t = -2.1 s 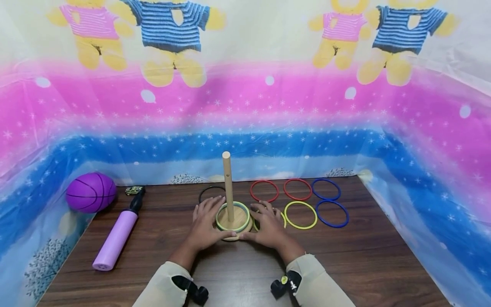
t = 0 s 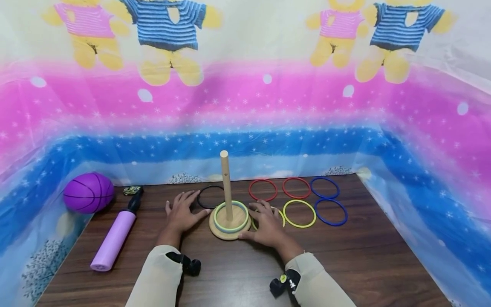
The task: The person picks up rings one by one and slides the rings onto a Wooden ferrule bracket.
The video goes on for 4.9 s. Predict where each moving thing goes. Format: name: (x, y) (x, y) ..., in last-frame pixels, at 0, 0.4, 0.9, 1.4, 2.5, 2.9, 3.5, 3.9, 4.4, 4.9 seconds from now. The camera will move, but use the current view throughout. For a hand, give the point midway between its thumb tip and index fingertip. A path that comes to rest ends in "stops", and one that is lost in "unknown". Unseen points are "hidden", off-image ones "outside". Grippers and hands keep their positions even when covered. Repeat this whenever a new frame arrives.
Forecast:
black plastic ring: (213, 197) (213, 197) (213, 197) (212, 197) (204, 194) (199, 189) (191, 175) (187, 166) (192, 153) (209, 153)

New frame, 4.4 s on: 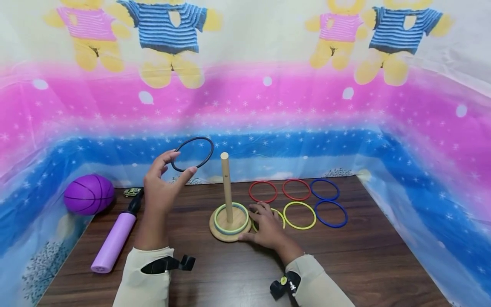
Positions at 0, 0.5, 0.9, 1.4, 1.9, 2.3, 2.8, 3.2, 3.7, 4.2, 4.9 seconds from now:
black plastic ring: (193, 154) (210, 154) (220, 169) (223, 182) (221, 193) (227, 204) (230, 213) stops
left hand: (187, 161) (203, 162) (212, 174) (215, 185) (213, 197) (219, 206) (221, 211) (221, 212) stops

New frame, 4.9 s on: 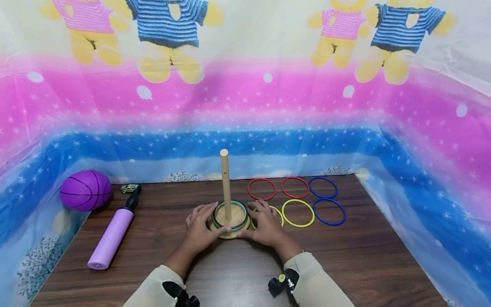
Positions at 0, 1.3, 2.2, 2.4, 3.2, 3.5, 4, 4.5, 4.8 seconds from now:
yellow plastic ring: (266, 219) (266, 219) (266, 219) (266, 219) (268, 219) (267, 215) (268, 203) (270, 188) (269, 173)
right hand: (238, 217) (248, 214) (262, 218) (262, 219) (263, 216) (264, 213) (265, 203) (265, 189) (265, 176)

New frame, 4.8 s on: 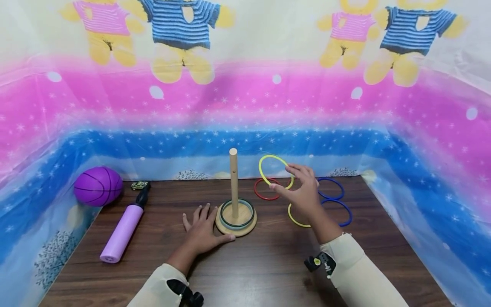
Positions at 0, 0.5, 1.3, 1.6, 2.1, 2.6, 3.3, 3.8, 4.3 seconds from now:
yellow plastic ring: (276, 173) (265, 157) (241, 166) (241, 179) (242, 195) (240, 205) (238, 209) stops
right hand: (272, 175) (262, 162) (241, 169) (240, 179) (241, 195) (237, 205) (235, 208) stops

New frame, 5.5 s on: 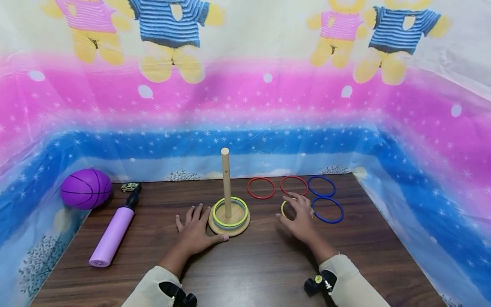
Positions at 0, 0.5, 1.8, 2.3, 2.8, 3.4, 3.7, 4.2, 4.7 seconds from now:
yellow plastic ring: (297, 211) (297, 211) (297, 211) (297, 212) (297, 208) (300, 196) (299, 193) (295, 189) (292, 184)
right hand: (273, 203) (288, 204) (291, 210) (291, 211) (291, 207) (293, 198) (293, 196) (289, 192) (287, 188)

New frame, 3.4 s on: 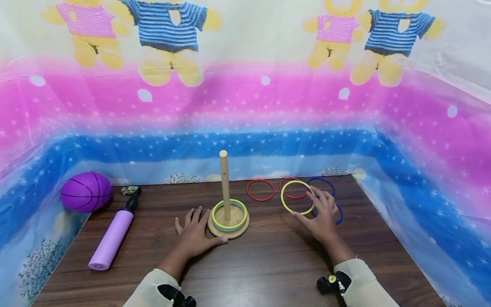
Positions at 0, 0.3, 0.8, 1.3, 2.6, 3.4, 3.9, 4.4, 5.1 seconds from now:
yellow plastic ring: (298, 197) (297, 194) (293, 190) (290, 185) (247, 167) (232, 168) (231, 178) (231, 195) (231, 208)
right hand: (292, 200) (292, 197) (288, 194) (286, 190) (246, 172) (230, 173) (230, 181) (230, 196) (229, 208)

